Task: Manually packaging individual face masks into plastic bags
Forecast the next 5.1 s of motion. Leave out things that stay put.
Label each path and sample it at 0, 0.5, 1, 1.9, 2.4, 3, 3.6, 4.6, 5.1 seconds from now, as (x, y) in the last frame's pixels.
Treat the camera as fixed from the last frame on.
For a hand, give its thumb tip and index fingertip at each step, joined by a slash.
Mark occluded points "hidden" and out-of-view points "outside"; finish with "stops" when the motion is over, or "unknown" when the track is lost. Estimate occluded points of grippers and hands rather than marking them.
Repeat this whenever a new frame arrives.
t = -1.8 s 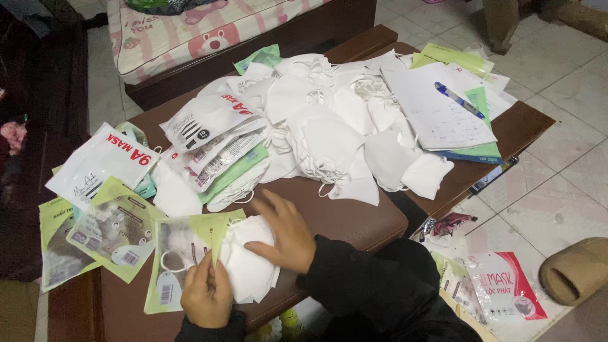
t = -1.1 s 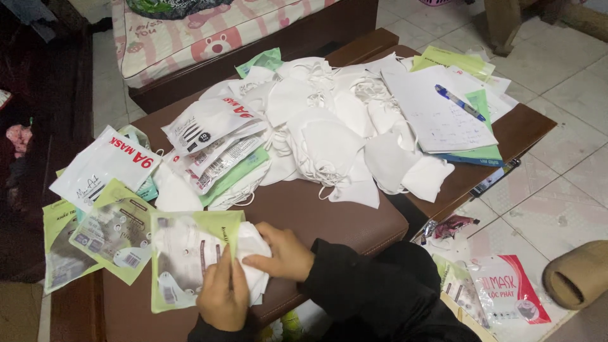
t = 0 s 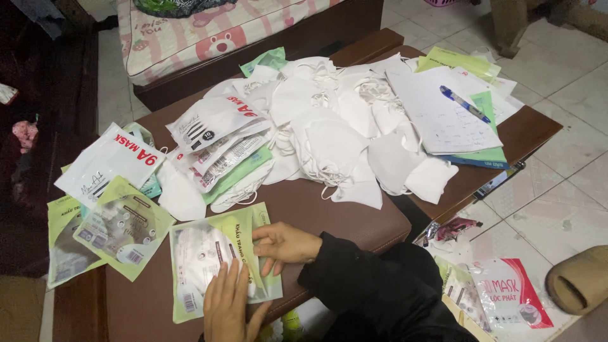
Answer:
light green plastic mask bag: (224, 260) (216, 266) (233, 249) (109, 178) (136, 180) (141, 184) stops
stack of white face masks: (211, 260) (220, 262) (245, 264) (116, 184) (139, 186) (144, 188) stops
white face mask: (336, 144) (336, 144) (336, 144) (336, 144) (336, 144) (336, 144) (297, 169) (284, 173) (284, 176)
left hand: (271, 303)/(245, 267) (198, 299)/(198, 278) (208, 280)/(197, 259) (114, 192)/(83, 206) (128, 188)/(73, 186) (287, 170)/(288, 162) (290, 180)/(266, 151) (266, 180)/(274, 166) (268, 178)/(271, 166)
right hand: (252, 252)/(242, 244) (259, 245)/(264, 184) (256, 246)/(249, 232) (273, 217)/(269, 203) (269, 226)/(265, 214) (333, 149)/(353, 117) (320, 161)/(317, 156) (333, 162)/(343, 148) (334, 162)/(337, 154)

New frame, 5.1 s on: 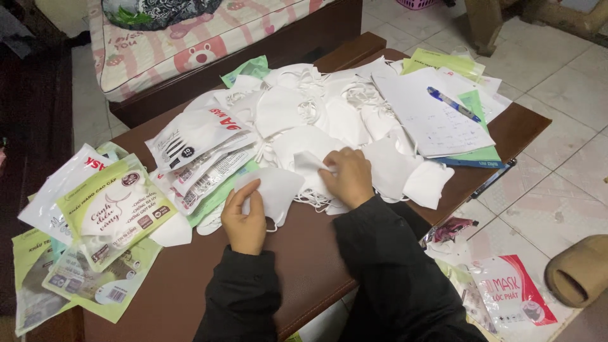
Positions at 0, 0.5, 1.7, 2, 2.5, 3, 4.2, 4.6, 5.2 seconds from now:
white face mask: (272, 192) (248, 193) hidden hidden hidden hidden hidden hidden hidden
white face mask: (316, 163) (300, 206) (264, 196) (266, 196) (253, 197) hidden hidden hidden hidden
white face mask: hidden (305, 158) (305, 158) (305, 158) (298, 172) (271, 197) (260, 189) hidden hidden
white face mask: hidden hidden hidden hidden hidden (315, 164) (322, 152) (281, 202) (247, 188)
left hand: (255, 194)/(258, 182) (227, 183)/(240, 182) (249, 195)/(252, 182) (251, 196)/(254, 183) (231, 186)/(239, 174) (249, 192)/(223, 170) (234, 192)/(232, 180) (268, 190)/(266, 183) (223, 193)/(210, 186)
right hand: (324, 173)/(326, 164) (308, 209)/(302, 180) (330, 165)/(331, 154) (318, 164)/(330, 133) (323, 157)/(325, 154) (324, 172)/(337, 144) (360, 139)/(359, 138) (303, 171)/(302, 168) (307, 197)/(313, 178)

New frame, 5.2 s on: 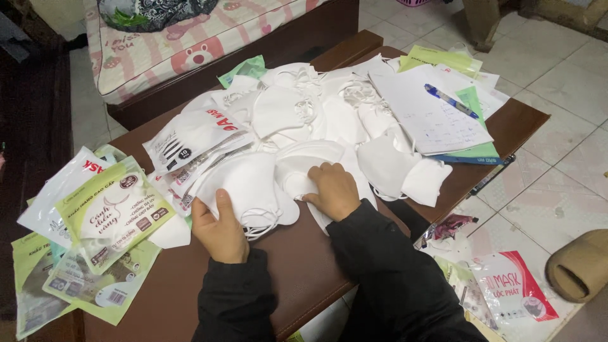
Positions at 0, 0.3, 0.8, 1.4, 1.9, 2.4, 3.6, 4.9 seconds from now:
white face mask: (304, 173) (304, 173) (324, 197) (290, 219) (270, 196) (271, 196) hidden hidden
white face mask: hidden hidden hidden (312, 164) (312, 164) (313, 168) (271, 195) hidden
left hand: (221, 194)/(208, 187) (223, 194)/(199, 181) (228, 194)/(226, 182) (286, 204)/(284, 194) (250, 194)/(248, 182) (253, 195)/(252, 183) (250, 194)/(251, 182) (226, 194)/(223, 182)
right hand: (305, 196)/(312, 177) (307, 198)/(316, 180) (326, 182)/(325, 175) (287, 191)/(290, 186) (319, 187)/(329, 147) (326, 179)/(332, 169) (304, 187)/(309, 157) (313, 160)/(318, 157)

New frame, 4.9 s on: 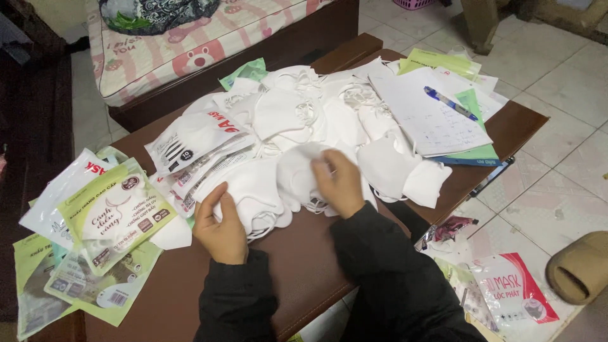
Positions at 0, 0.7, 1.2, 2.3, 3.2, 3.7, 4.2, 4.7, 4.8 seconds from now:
white face mask: (302, 173) (284, 183) (272, 196) hidden hidden hidden hidden hidden hidden
white face mask: hidden hidden (309, 165) (284, 195) (245, 195) (254, 197) hidden hidden hidden
white face mask: hidden hidden hidden (316, 235) (312, 225) (311, 209) (260, 195) stops
left hand: (227, 196)/(224, 184) (232, 190)/(248, 175) (254, 194)/(252, 182) (246, 194)/(249, 184) (215, 198)/(216, 185) (233, 196)/(236, 183) (229, 196)/(223, 182) stops
right hand: (313, 162)/(318, 159) (301, 166)/(301, 163) (313, 177)/(324, 145) (305, 167)/(309, 160) (307, 198)/(305, 195) (315, 169)/(317, 165) (296, 178)/(303, 161) (302, 181)/(303, 172) (317, 167)/(316, 158)

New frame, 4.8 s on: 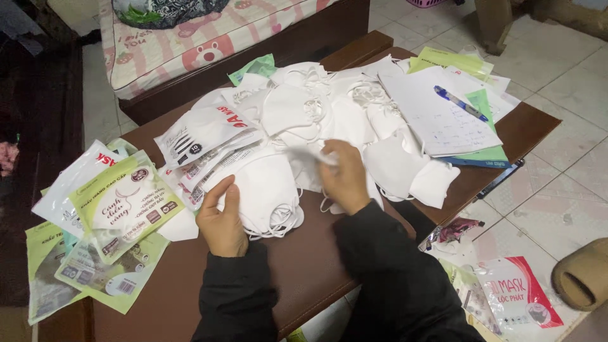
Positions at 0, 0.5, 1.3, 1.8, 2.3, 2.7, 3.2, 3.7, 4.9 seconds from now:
white face mask: (310, 163) (292, 182) (283, 196) hidden hidden hidden hidden hidden hidden
white face mask: hidden (350, 161) (337, 165) (285, 189) (290, 195) (289, 195) (282, 190) hidden hidden
white face mask: (389, 166) (389, 166) (389, 166) (389, 166) (389, 166) (380, 160) (373, 142) (290, 189) (289, 189)
left hand: (234, 188)/(229, 179) (269, 187)/(264, 179) (267, 190)/(263, 185) (255, 175)/(268, 180) (269, 191)/(265, 187) (271, 187)/(270, 181) (259, 187)/(239, 172) (264, 188)/(257, 168) (271, 183)/(269, 177)
right hand: (324, 164)/(325, 155) (293, 190)/(308, 147) (342, 171)/(344, 158) (296, 193)/(287, 179) (351, 167)/(356, 142) (384, 163)/(381, 147) (390, 132)/(395, 129) (318, 169)/(321, 160) (304, 172)/(309, 179)

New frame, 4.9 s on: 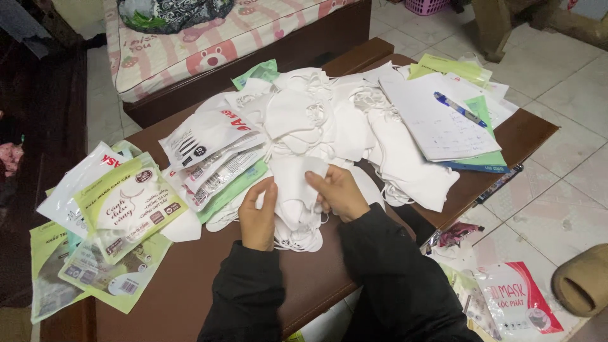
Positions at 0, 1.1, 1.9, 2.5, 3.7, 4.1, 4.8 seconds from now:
white face mask: (369, 188) (351, 186) (279, 196) (280, 195) (281, 195) (275, 195) (257, 200)
left hand: (274, 184)/(271, 179) (270, 195)/(272, 185) (270, 192)/(253, 175) (263, 191)/(256, 183) (267, 191)/(262, 184) (260, 191)/(255, 184) (256, 191)/(252, 182)
right hand: (307, 174)/(311, 181) (356, 177)/(363, 162) (322, 182)/(326, 163) (336, 177)/(336, 167) (352, 168)/(351, 135) (322, 175)/(329, 150) (349, 158)/(347, 155)

